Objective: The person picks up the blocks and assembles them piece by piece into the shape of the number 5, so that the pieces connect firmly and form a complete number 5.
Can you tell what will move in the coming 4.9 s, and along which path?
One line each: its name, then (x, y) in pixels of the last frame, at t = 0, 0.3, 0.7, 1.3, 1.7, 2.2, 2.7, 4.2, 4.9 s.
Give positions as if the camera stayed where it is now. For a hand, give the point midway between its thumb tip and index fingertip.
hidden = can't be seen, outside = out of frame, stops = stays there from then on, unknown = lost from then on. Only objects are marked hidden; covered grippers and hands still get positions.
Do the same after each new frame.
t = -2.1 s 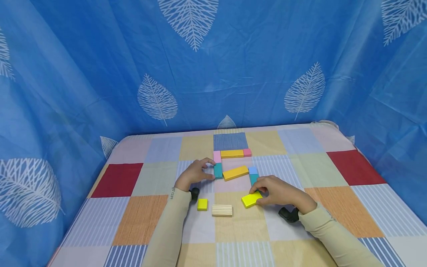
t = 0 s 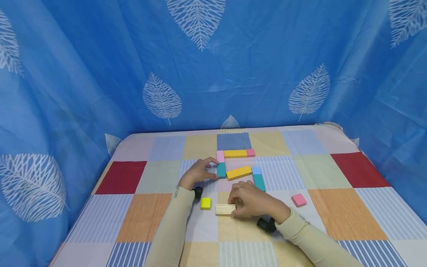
natural wood striped block: (225, 209) (230, 206) (233, 204) stops
left hand: (220, 172) (220, 172) (220, 171) (220, 172) (220, 172) (220, 172) (217, 171) (203, 207) (208, 207)
right hand: (232, 212) (237, 209) (240, 207) (242, 205) (242, 205) (245, 193) (261, 179) (307, 201) (305, 201)

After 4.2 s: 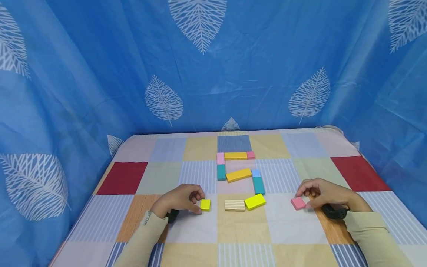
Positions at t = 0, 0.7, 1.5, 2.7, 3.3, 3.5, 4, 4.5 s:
small yellow square block: (206, 205) (212, 204) (219, 204) stops
small pink square block: (298, 203) (298, 203) (298, 203) (287, 196) (264, 190) (256, 189) (244, 188) (235, 186)
left hand: (203, 208) (208, 207) (215, 207) stops
right hand: (306, 203) (304, 204) (304, 204) (291, 197) (268, 192) (261, 191) (248, 190) (239, 187)

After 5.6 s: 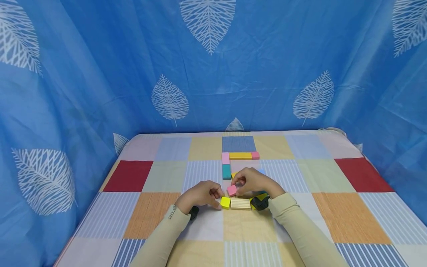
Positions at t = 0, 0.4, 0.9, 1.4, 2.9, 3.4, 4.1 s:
left hand: (223, 206) (222, 206) (222, 206) (223, 205) (223, 204) (222, 204) (233, 190)
right hand: (237, 192) (237, 192) (239, 188) (250, 181) (268, 200) stops

